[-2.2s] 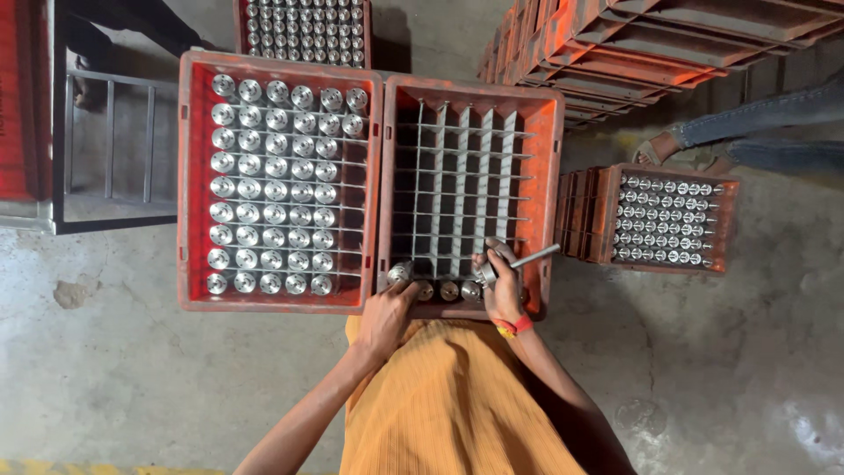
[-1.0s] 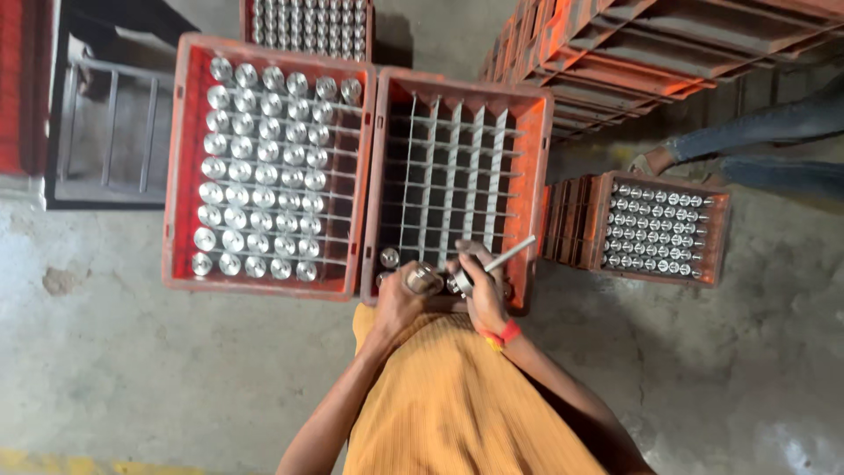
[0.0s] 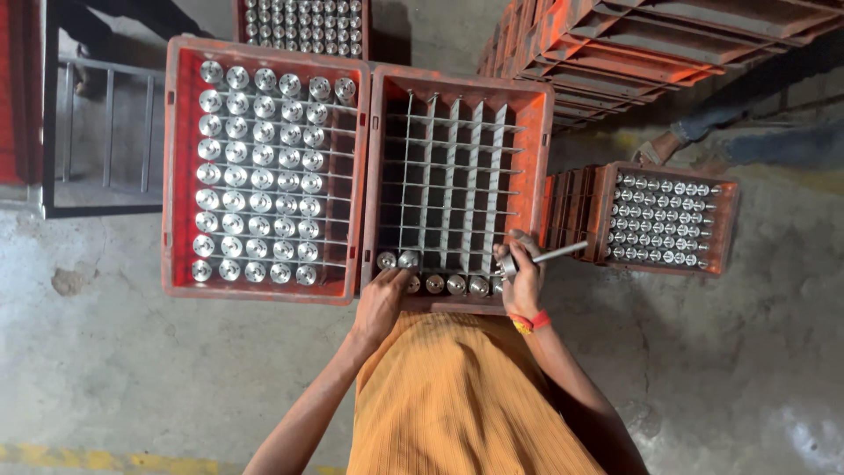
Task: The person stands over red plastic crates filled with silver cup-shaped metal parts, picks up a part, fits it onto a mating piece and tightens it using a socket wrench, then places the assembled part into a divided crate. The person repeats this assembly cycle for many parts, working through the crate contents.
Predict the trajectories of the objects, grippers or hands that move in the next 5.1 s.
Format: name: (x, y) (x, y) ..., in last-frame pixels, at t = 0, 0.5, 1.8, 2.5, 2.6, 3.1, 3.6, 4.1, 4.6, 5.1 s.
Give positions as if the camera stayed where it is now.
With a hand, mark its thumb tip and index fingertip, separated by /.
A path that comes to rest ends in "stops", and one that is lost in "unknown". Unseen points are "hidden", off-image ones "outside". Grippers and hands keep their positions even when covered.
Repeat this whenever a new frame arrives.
metal socket wrench with rod handle: (535, 259) (525, 294) (489, 259) (509, 273) (505, 273) (497, 276) (496, 263) (527, 263) (548, 276) (501, 276)
silver cup-shaped metal part: (344, 88) (344, 88) (455, 293) (434, 260) stops
silver cup-shaped metal part: (306, 252) (306, 252) (306, 252) (306, 252) (306, 252) (272, 264) (448, 295) (473, 296) (456, 261) (456, 261)
silver cup-shaped metal part: (305, 274) (305, 274) (305, 274) (305, 274) (305, 274) (305, 274) (305, 274) (305, 274) (305, 274) (365, 282)
left hand: (403, 284)/(414, 266) (342, 101)/(331, 58) (468, 310)/(460, 287) (382, 276)/(375, 271) (335, 274)/(323, 251) (292, 274)/(269, 253) (461, 313)/(452, 290) (487, 313)/(475, 284) (417, 299)/(421, 289) (312, 269)/(301, 269)
right hand: (514, 244)/(512, 234) (504, 276)/(504, 264) (461, 255)/(454, 249) (489, 260)/(487, 252) (483, 261)/(481, 252) (473, 264)/(468, 255) (468, 253)/(461, 246) (501, 250)/(497, 247) (525, 260)/(523, 253) (477, 265)/(474, 256)

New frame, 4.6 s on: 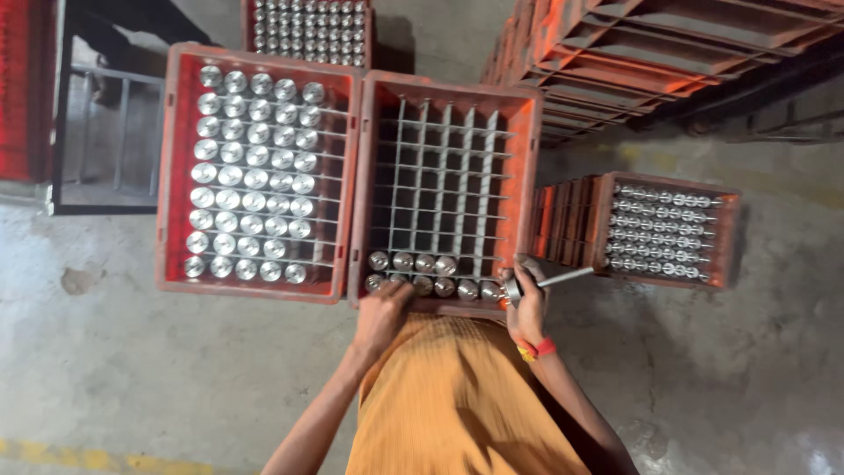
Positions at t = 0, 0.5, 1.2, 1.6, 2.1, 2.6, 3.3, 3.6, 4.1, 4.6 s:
metal socket wrench with rod handle: (541, 282) (494, 282) (496, 277) (530, 292) (577, 270) (519, 289) (490, 284) (501, 279) (569, 267) (544, 296)
silver cup-shaped metal part: (295, 273) (351, 282) (426, 294) (486, 313) (469, 273) (465, 266) stops
silver cup-shaped metal part: (299, 228) (299, 228) (299, 228) (299, 228) (299, 228) (299, 228) (361, 260) (455, 306) (483, 284) (491, 268)
left hand: (408, 302)/(412, 292) (307, 271)/(296, 271) (438, 305)/(431, 287) (497, 331)/(491, 311) (459, 316)/(469, 281) (304, 253)/(289, 225) (389, 263)/(382, 266) (467, 326)/(460, 308) (474, 308)/(474, 269) (385, 275)/(388, 258)
right hand: (518, 266)/(516, 259) (470, 270)/(467, 262) (468, 265)/(462, 256) (499, 280)/(490, 273) (552, 255)/(548, 243) (496, 276)/(492, 267) (465, 275)/(461, 268) (472, 265)/(464, 260) (543, 251)/(543, 241) (519, 281)/(516, 272)

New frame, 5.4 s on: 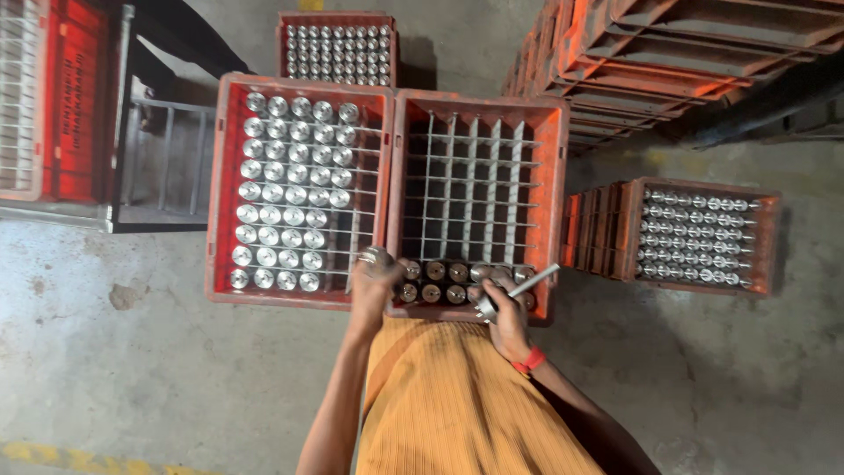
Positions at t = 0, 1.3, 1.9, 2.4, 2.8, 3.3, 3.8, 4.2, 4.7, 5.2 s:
metal socket wrench with rod handle: (514, 292) (554, 289) (528, 296) (514, 278) (517, 289) (562, 280) (528, 298) (525, 301) (522, 286) (578, 269)
silver cup-shaped metal part: (373, 260) (412, 249) stops
silver cup-shaped metal part: (339, 198) (339, 198) (331, 203) (450, 291) (483, 313) (430, 253) stops
silver cup-shaped metal part: (318, 197) (318, 197) (318, 197) (318, 197) (318, 197) (318, 197) (319, 198) (325, 229) (482, 305) (457, 254)
left hand: (404, 264)/(394, 269) (412, 282)/(416, 270) (357, 207)/(334, 191) (464, 300)/(459, 285) (497, 332)/(486, 312) (428, 285)/(439, 266) (335, 194)/(314, 183) (345, 243)/(327, 216) (495, 325)/(484, 301) (443, 279)/(450, 252)
right hand: (489, 284)/(484, 275) (529, 276)/(525, 268) (503, 285)/(500, 276) (487, 265)/(480, 256) (486, 281)/(476, 277) (538, 265)/(536, 256) (503, 283)/(499, 273) (500, 289)/(500, 281) (494, 272)/(486, 265) (553, 251)/(550, 243)

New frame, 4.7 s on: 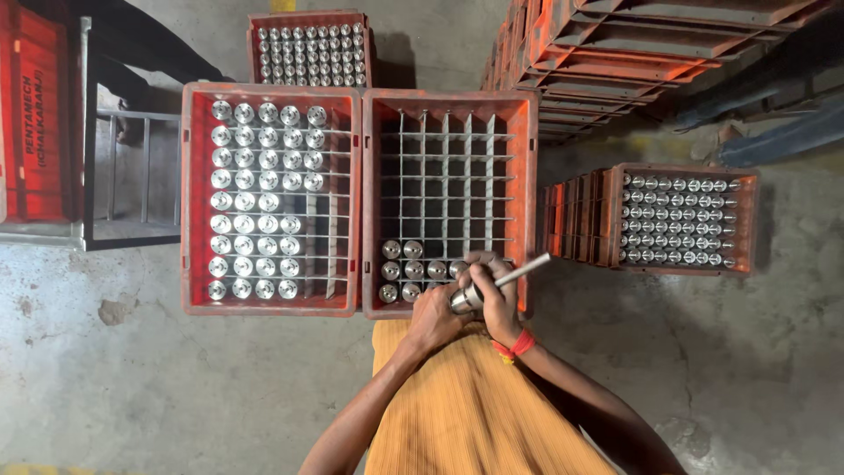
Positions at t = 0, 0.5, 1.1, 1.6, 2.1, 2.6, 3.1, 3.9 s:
metal socket wrench with rod handle: (502, 280) (559, 259) (528, 296) (510, 291) (498, 277) (581, 249) (556, 289) (502, 277)
silver cup-shaped metal part: (463, 301) (437, 251) stops
silver cup-shaped metal part: (314, 182) (314, 182) (311, 181) (321, 224) (462, 300) (458, 250) stops
silver cup-shaped metal part: (291, 181) (291, 181) (291, 181) (291, 181) (291, 181) (291, 181) (291, 181) (392, 250)
left hand: (479, 320)/(467, 297) (426, 276)/(432, 249) (332, 185)/(308, 167) (356, 225)/(343, 218) (480, 323)/(466, 300) (455, 271)/(454, 237) (327, 205)/(323, 193) (419, 251)/(415, 255)
right hand: (474, 267)/(466, 261) (534, 243)/(530, 234) (503, 281)/(501, 273) (487, 280)/(484, 273) (469, 267)/(461, 262) (556, 232)/(553, 225) (532, 275)/(530, 267) (475, 268)/(471, 259)

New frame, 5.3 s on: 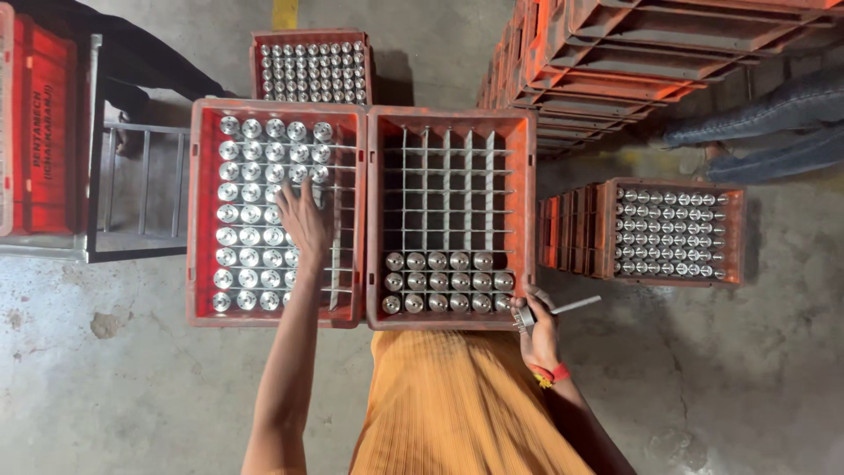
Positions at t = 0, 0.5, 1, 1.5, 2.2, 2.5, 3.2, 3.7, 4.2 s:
metal socket wrench with rod handle: (554, 310) (536, 312) (511, 281) (527, 280) (556, 309) (528, 303) (495, 285) (501, 285) (549, 272)
silver cup-shaped metal part: (319, 173) (308, 180) (452, 298) (483, 308) (503, 261) stops
silver cup-shaped metal part: (298, 173) (298, 173) (298, 173) (298, 173) (298, 173) (296, 172) (411, 280) (471, 311) (395, 242)
left hand: (331, 193)/(309, 172) (324, 186)/(301, 172) (464, 306)/(458, 292) (496, 326)/(483, 304) (374, 242)/(375, 232) (316, 172)/(289, 150) (429, 287)/(424, 274) (486, 335)/(473, 315) (393, 261)/(400, 239)
right hand: (530, 294)/(526, 285) (509, 297)/(507, 288) (483, 269)/(480, 262) (503, 271)/(499, 263) (531, 292)/(527, 283) (504, 291)/(502, 282) (470, 278)/(466, 270) (471, 279)/(463, 276) (521, 262)/(518, 254)

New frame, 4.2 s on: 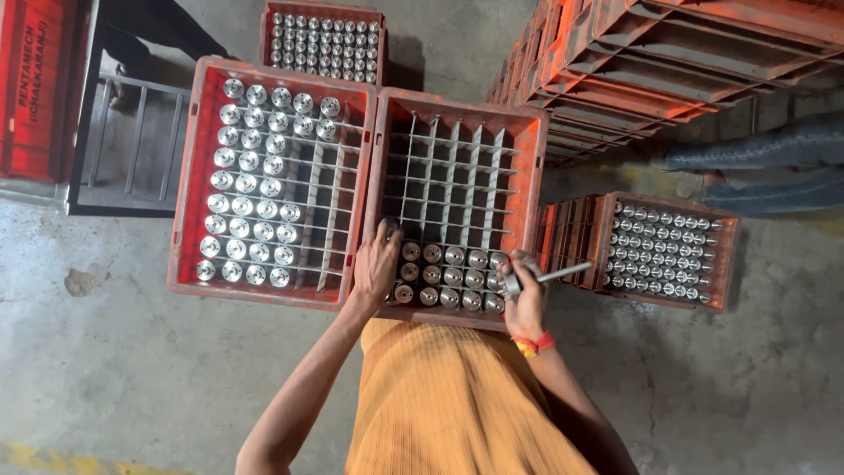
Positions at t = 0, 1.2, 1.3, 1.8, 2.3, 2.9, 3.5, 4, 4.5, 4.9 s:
metal socket wrench with rod handle: (542, 277) (494, 289) (491, 278) (497, 276) (546, 295) (524, 322) (495, 287) (494, 283) (544, 295) (531, 307)
silver cup-shaped metal part: (326, 129) (405, 264) (427, 292) (445, 303) (413, 232) stops
silver cup-shaped metal part: (303, 125) (303, 125) (303, 125) (303, 125) (303, 125) (300, 122) (425, 287) (451, 309) (428, 236) (439, 230)
left hand: (388, 249)/(397, 228) (423, 273)/(424, 268) (439, 300)/(433, 288) (459, 319)/(449, 291) (393, 242)/(407, 227) (328, 123)/(303, 108) (439, 297)/(433, 292) (462, 331)/(463, 307) (413, 259)/(434, 233) (316, 217)/(305, 210)
right hand: (516, 264)/(513, 256) (468, 277)/(463, 268) (464, 267)/(461, 258) (472, 264)/(466, 255) (523, 279)/(522, 272) (504, 303)/(503, 294) (470, 273)/(466, 264) (467, 274)/(463, 268) (519, 276)/(518, 268) (508, 290)/(506, 282)

